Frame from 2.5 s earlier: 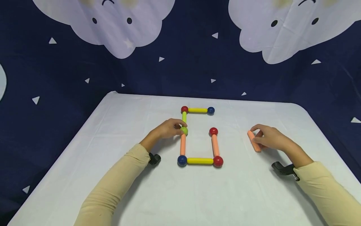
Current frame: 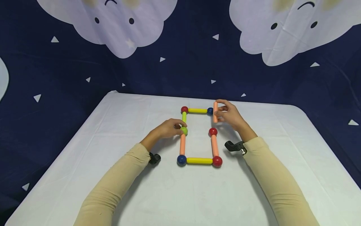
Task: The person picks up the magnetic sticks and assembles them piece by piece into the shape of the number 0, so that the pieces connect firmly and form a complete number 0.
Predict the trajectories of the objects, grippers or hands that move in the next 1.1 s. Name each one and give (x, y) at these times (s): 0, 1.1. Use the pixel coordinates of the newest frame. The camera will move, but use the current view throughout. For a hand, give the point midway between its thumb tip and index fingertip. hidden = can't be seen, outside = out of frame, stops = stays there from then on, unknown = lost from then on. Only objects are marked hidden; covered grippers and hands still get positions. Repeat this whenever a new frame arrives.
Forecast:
salmon pink magnetic stick: (215, 112) (212, 120)
right hand: (216, 107) (213, 115)

